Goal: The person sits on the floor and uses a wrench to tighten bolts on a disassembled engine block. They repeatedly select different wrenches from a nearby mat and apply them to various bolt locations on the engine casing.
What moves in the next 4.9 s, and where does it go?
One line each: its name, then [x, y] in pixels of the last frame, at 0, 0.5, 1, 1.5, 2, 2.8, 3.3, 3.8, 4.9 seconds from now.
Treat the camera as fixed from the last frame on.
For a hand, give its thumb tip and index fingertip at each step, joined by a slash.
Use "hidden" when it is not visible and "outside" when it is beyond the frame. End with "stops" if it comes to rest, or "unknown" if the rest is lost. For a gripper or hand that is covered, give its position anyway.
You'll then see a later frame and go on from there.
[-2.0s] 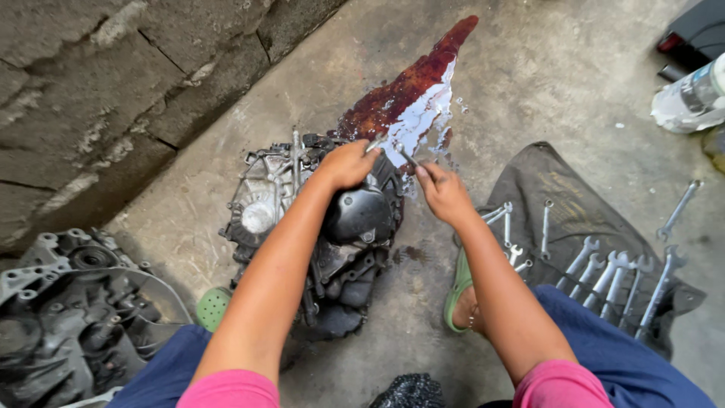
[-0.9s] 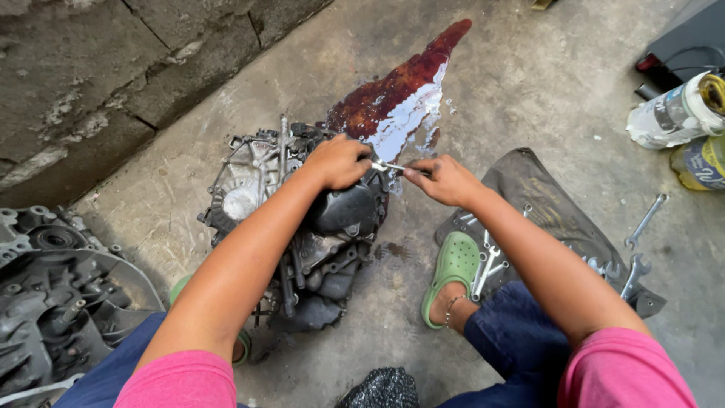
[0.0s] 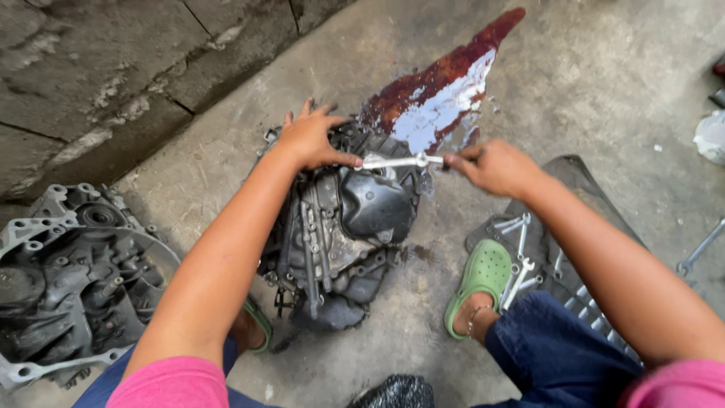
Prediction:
silver combination wrench: [391, 163] [391, 160] [393, 161] [407, 157] [390, 161] [400, 164] [391, 157] [388, 158] [378, 122]
left hand: [358, 170]/[350, 124] [354, 169]/[354, 131] [355, 171]/[344, 109] [429, 169]/[415, 161] [385, 91]/[385, 97] [442, 148]/[414, 156] [439, 139]/[409, 155] [439, 141]/[408, 164] [384, 84]/[390, 125]
right hand: [451, 163]/[454, 166] [451, 160]/[462, 162] [454, 164]/[463, 164] [451, 162]/[461, 163] [447, 163]/[465, 166] [445, 164]/[460, 162] [509, 109]/[499, 135] [553, 134]/[519, 140] unknown

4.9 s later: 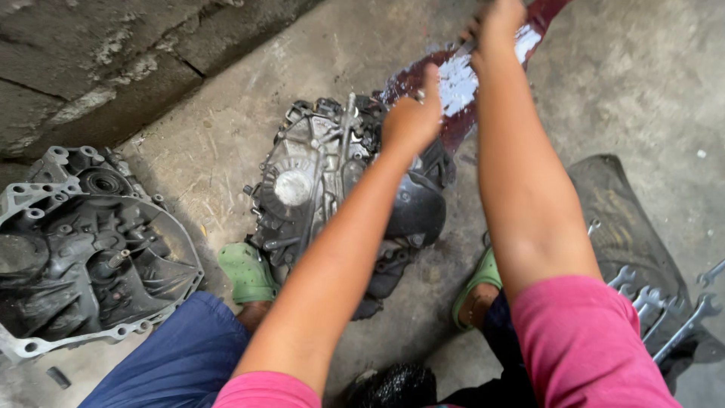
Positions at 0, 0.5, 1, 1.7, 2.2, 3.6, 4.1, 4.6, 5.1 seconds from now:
silver combination wrench: [417, 108] [379, 122] [468, 79] [378, 213] [375, 159] [426, 146] [419, 152] [424, 140] [418, 158]
silver combination wrench: hidden [364, 53] [527, 50] [464, 240] [462, 246] stops
left hand: [432, 64]/[429, 111] [383, 97]/[382, 93] [476, 82]/[471, 75] [380, 224]/[379, 204] [370, 157]/[367, 145] [317, 178]/[274, 151] stops

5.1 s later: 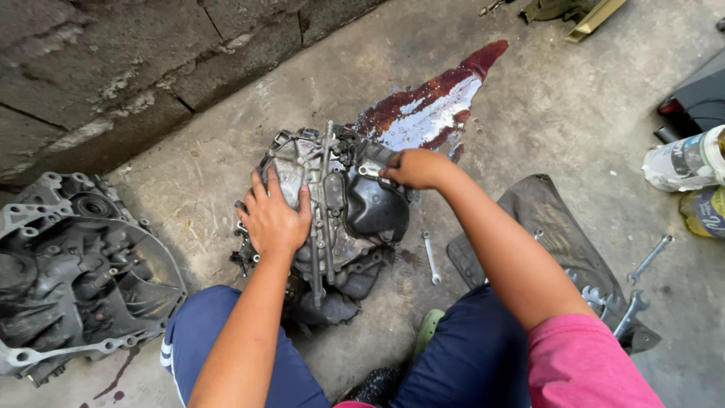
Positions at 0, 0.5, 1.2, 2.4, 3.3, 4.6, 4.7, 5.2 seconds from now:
silver combination wrench: [387, 175] [402, 130] [386, 163] [383, 172] [385, 176] [385, 176] [385, 175] [381, 124]
right hand: [381, 174]/[391, 173] [392, 137]/[405, 133] [379, 165]/[388, 152] [384, 175]/[390, 169] [385, 174]/[391, 173] [379, 175]/[391, 175] [377, 176]/[392, 177] [367, 138]/[379, 119]

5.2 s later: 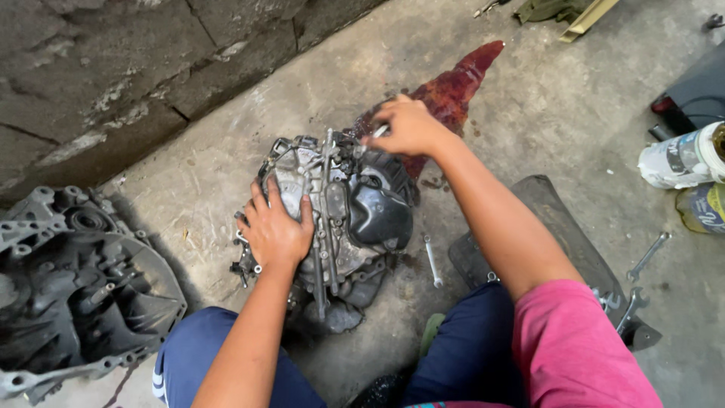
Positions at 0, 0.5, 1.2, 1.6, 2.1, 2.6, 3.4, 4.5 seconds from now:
silver combination wrench: [381, 131] [392, 177] [374, 159] [418, 184] [390, 270] [429, 235] [386, 178] [380, 168]
right hand: [367, 146]/[378, 126] [390, 180]/[396, 182] [368, 171]/[372, 149] [414, 189]/[425, 188] [392, 258]/[385, 260] [424, 237]/[425, 231] [377, 181]/[386, 172] [369, 177]/[375, 161]

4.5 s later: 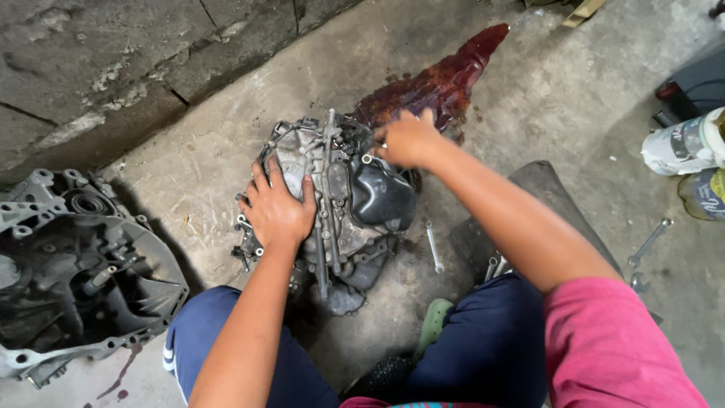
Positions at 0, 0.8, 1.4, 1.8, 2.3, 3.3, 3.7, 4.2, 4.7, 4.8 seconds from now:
silver combination wrench: [383, 147] [390, 161] [391, 126] [391, 158] [380, 125] [382, 117] [393, 157] [376, 132] [399, 156] [394, 159]
right hand: [371, 156]/[377, 141] [379, 162]/[390, 154] [375, 135]/[388, 122] [376, 160]/[391, 152] [370, 141]/[376, 119] [370, 138]/[376, 120] [383, 161]/[395, 154] [374, 143]/[374, 125] [384, 157]/[405, 147] [381, 160]/[400, 151]

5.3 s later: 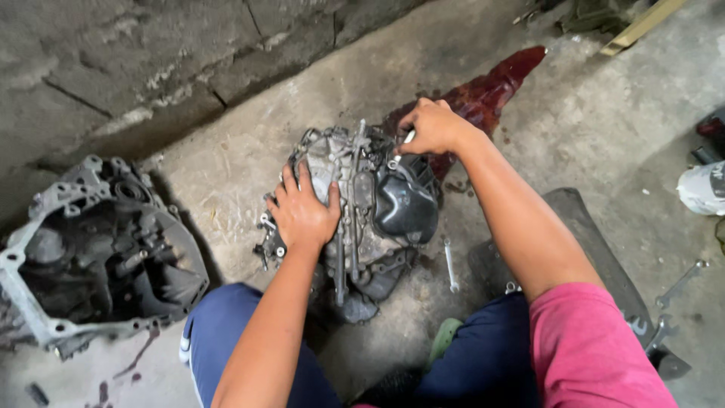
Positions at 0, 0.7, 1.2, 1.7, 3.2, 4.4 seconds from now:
silver combination wrench: [407, 141] [422, 174] [420, 143] [428, 164] [421, 178] [417, 176]
right hand: [401, 152]/[406, 131] [413, 176]/[424, 169] [413, 153]/[419, 138] [421, 171]/[426, 162] [416, 174]/[427, 168] [414, 174]/[422, 166]

